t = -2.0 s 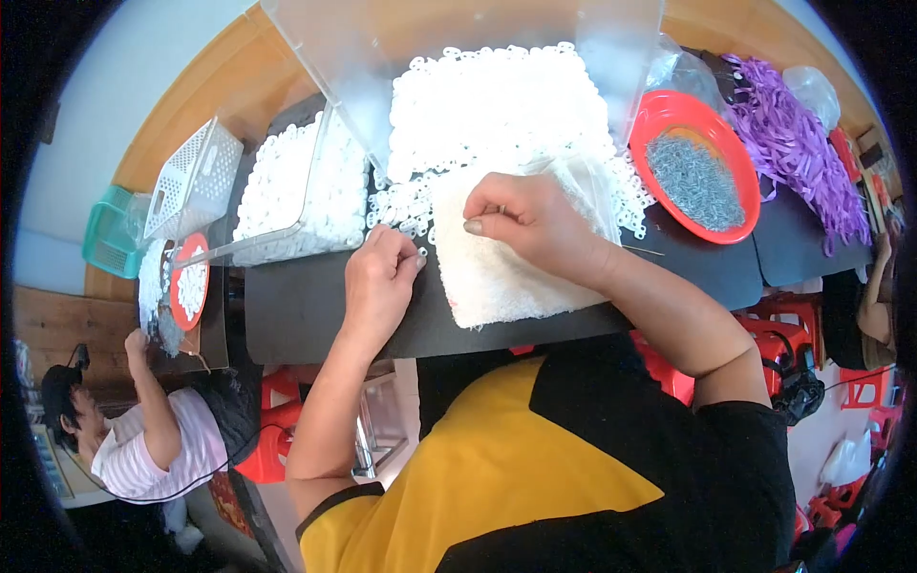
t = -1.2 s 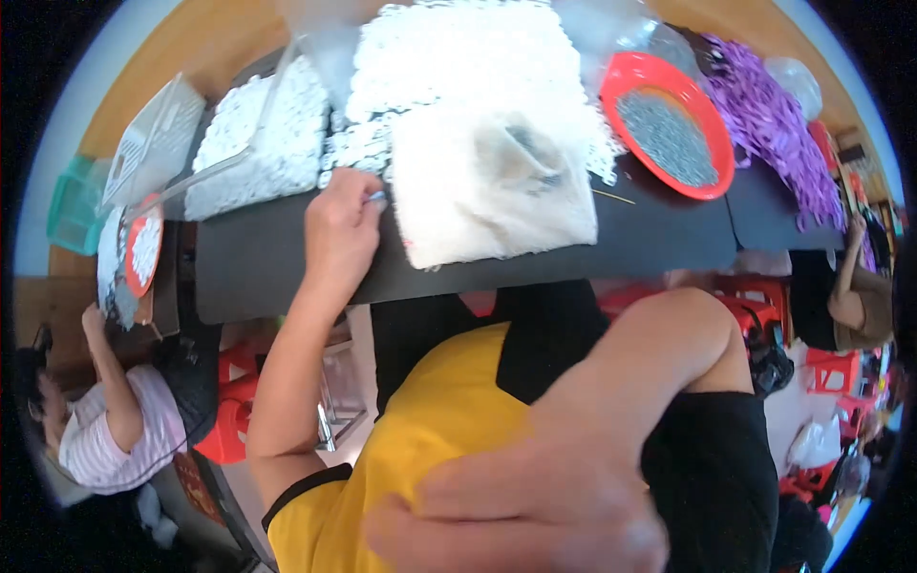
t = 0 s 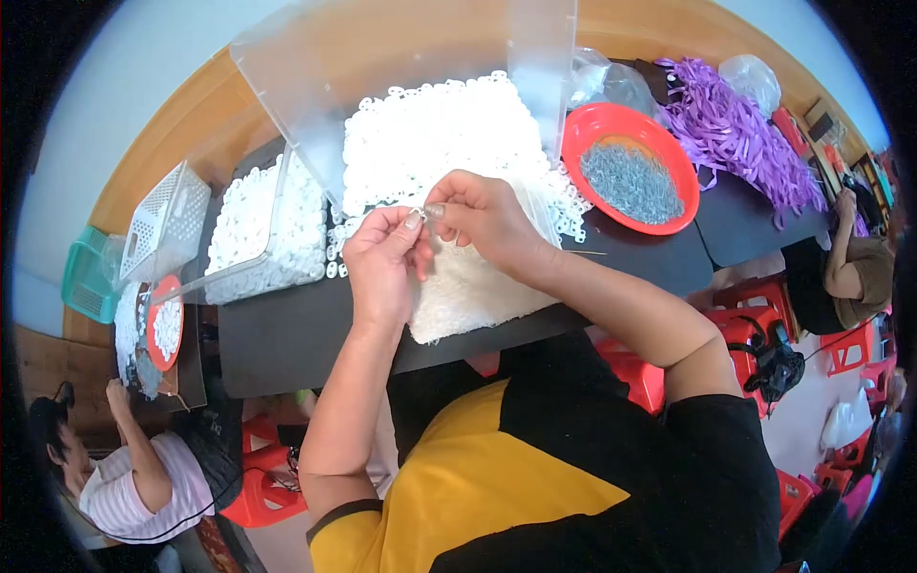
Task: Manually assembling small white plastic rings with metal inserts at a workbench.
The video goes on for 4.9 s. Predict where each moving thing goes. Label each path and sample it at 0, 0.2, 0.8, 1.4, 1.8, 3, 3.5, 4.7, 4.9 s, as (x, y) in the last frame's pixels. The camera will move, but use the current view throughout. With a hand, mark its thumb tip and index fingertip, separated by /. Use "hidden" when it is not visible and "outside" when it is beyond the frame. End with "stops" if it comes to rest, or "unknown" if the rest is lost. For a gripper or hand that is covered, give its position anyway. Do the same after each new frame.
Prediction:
small white plastic ring: (420, 213) (420, 215) (423, 220) (423, 223) (421, 230) (407, 227) (417, 224) (427, 233) (429, 235)
left hand: (414, 215)/(419, 219) (416, 218)/(422, 219) (420, 225)/(424, 226) (420, 228)/(423, 231) (419, 234)/(423, 238) (402, 229)/(407, 231) (413, 227)/(418, 230) (425, 234)/(425, 240) (427, 237)/(428, 243)
right hand: (437, 211)/(433, 212) (444, 217)/(436, 216) (447, 215)/(436, 214) (445, 220)/(438, 219) (441, 227)/(434, 229) (441, 235)/(441, 229) (443, 225)/(441, 215) (446, 227)/(431, 219) (448, 231)/(429, 224)

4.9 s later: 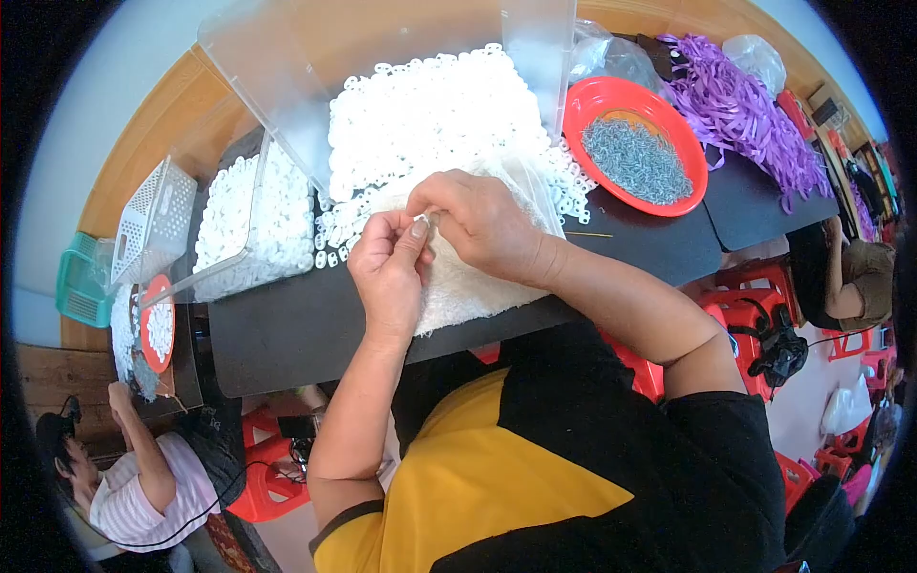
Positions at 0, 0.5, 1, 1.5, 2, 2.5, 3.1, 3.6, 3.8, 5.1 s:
small white plastic ring: (421, 219) (415, 216) (409, 213) (417, 212) (421, 216) (415, 219) (412, 218) (418, 220) (417, 223) (379, 205)
left hand: (419, 221)/(421, 227) (413, 220)/(416, 226) (408, 216)/(412, 222) (414, 216)/(417, 220) (416, 222)/(418, 226) (413, 225)/(415, 228) (408, 222)/(413, 228) (414, 223)/(417, 227) (415, 226)/(418, 233) (372, 209)/(379, 207)
right hand: (442, 215)/(421, 207) (440, 210)/(418, 197) (435, 203)/(432, 197) (436, 208)/(438, 207) (437, 209)/(438, 211) (440, 217)/(434, 220) (442, 221)/(430, 219) (439, 218)/(437, 215) (436, 224)/(434, 221) (419, 206)/(414, 207)

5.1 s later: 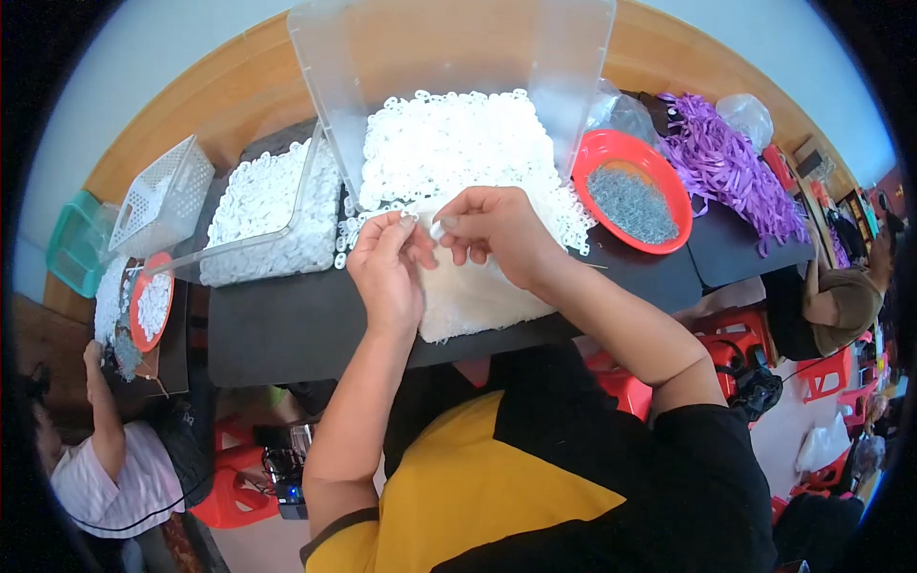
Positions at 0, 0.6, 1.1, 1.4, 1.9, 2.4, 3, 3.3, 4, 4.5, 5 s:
small white plastic ring: (408, 216) (404, 215) (427, 222) (427, 223) (433, 222) (442, 233) (442, 249) (441, 250) (445, 255) (440, 255) (446, 241)
small white plastic cap piece: (437, 231) (444, 219) (450, 209) (446, 214) (439, 218) (444, 229) (442, 246) (441, 249) (446, 254) (440, 254) (446, 241)
left hand: (403, 219)/(408, 219) (397, 219)/(402, 214) (421, 228)/(425, 225) (420, 228)/(424, 225) (427, 229)/(433, 225) (449, 244)/(441, 215) (454, 255)/(440, 236) (454, 258)/(440, 240) (463, 263)/(439, 241) (461, 261)/(438, 244) (462, 251)/(441, 233)
right hand: (447, 222)/(441, 223) (429, 265)/(426, 260) (457, 203)/(454, 213) (453, 209)/(448, 218) (447, 216)/(444, 225) (456, 220)/(459, 234) (451, 245)/(462, 254) (448, 247)/(463, 258) (457, 249)/(463, 258) (451, 250)/(464, 261) (457, 234)/(463, 247)

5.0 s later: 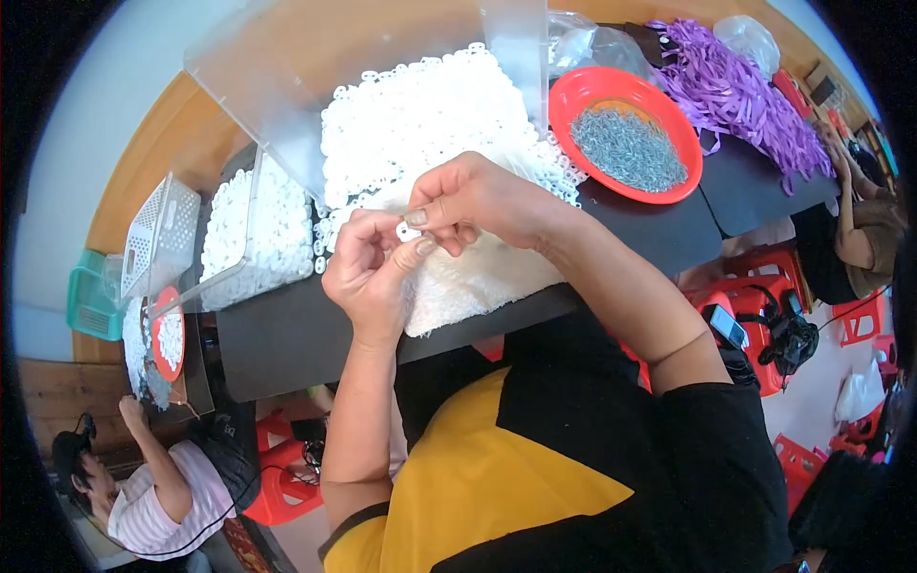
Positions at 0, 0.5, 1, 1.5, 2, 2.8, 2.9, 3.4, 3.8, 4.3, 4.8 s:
left hand: (427, 237)/(400, 223) (428, 237)/(401, 231) (429, 231)/(399, 212) (427, 229)/(403, 213) (400, 228)/(403, 226) (399, 233)/(406, 232) (399, 236)/(403, 236) (395, 236)/(400, 239) (400, 238)/(408, 242) (398, 232)/(408, 237) (399, 233)/(410, 232)
right hand: (415, 221)/(427, 233) (413, 230)/(424, 240) (412, 212)/(421, 225) (419, 212)/(424, 224) (412, 208)/(412, 213) (419, 220)/(416, 217) (419, 223)/(418, 220) (411, 201)/(412, 205) (412, 216)/(420, 219) (412, 208)/(417, 221) (414, 218)/(418, 214)

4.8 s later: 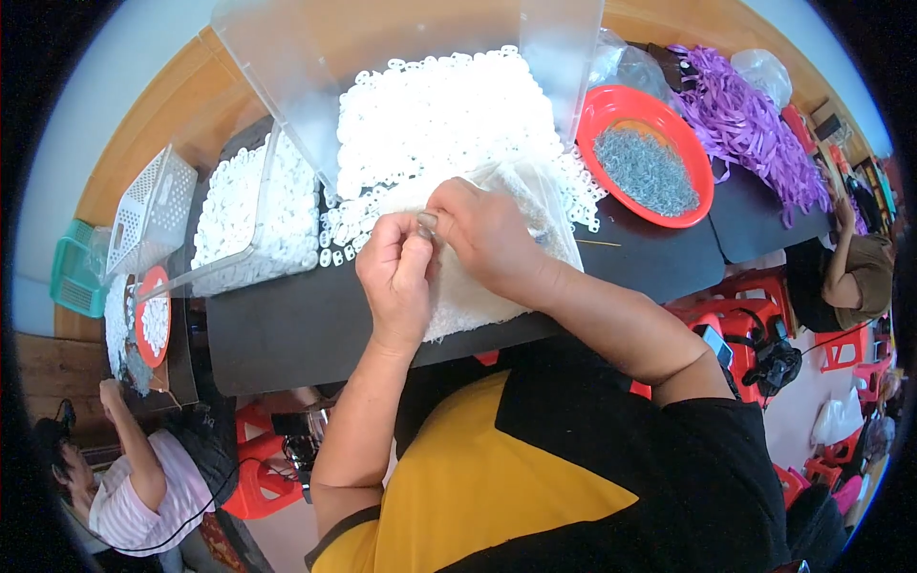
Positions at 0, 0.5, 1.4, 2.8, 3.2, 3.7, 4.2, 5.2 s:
small white plastic cap piece: hidden hidden (434, 218) (429, 240) (430, 238) (429, 230) (432, 237) (434, 222)
left hand: (416, 233)/(427, 233) (412, 242)/(418, 245) (444, 235)/(429, 209) (448, 240)/(421, 232) (454, 237)/(425, 230) (455, 231)/(425, 224) (453, 237)/(429, 233) (448, 230)/(427, 225)
right hand: (434, 219)/(437, 215) (435, 218)/(440, 219) (446, 209)/(446, 221) (434, 228)/(443, 241) (437, 226)/(448, 238) (443, 201)/(445, 219) (440, 227)/(444, 236) (443, 215)/(446, 223)

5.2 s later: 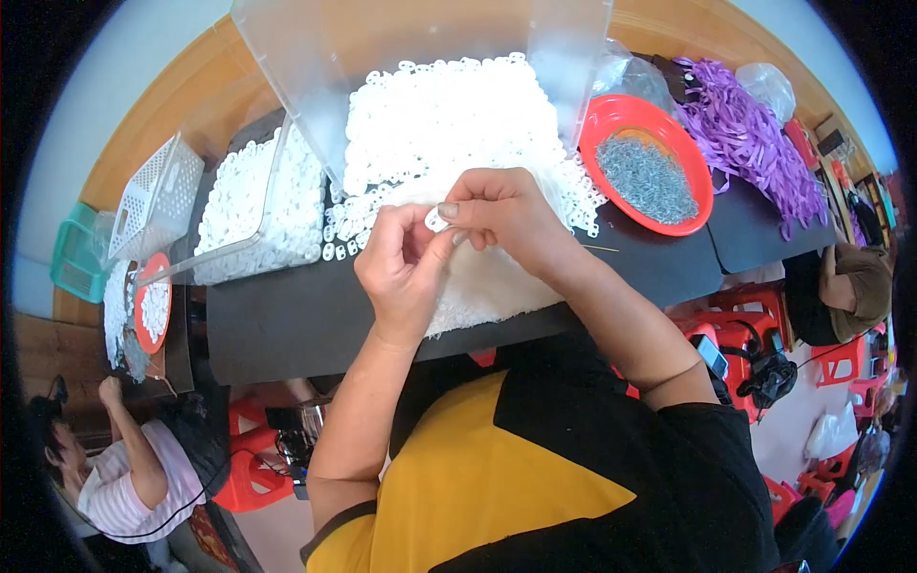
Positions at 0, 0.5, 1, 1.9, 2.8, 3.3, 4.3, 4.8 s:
small white plastic ring: (437, 219) (427, 213) (648, 122) hidden hidden hidden hidden hidden
small white plastic cap piece: (437, 219) (427, 213) (648, 122) hidden hidden hidden hidden hidden
small white plastic ring: hidden hidden hidden hidden hidden (362, 272) (447, 234) (427, 241)
left hand: (451, 227)/(431, 221) (435, 222)/(430, 223) (430, 233)/(428, 239) (737, 510)/(738, 498) (392, 375)/(392, 373) (347, 307)/(372, 301) (447, 235)/(449, 227) (431, 241)/(433, 236)
right hand: (446, 212)/(449, 220) (443, 209)/(440, 211) (650, 126)/(655, 117) (502, 259)/(494, 256) (378, 242)/(374, 238) (400, 277)/(373, 260) (530, 257)/(534, 252) (474, 217)/(478, 210)

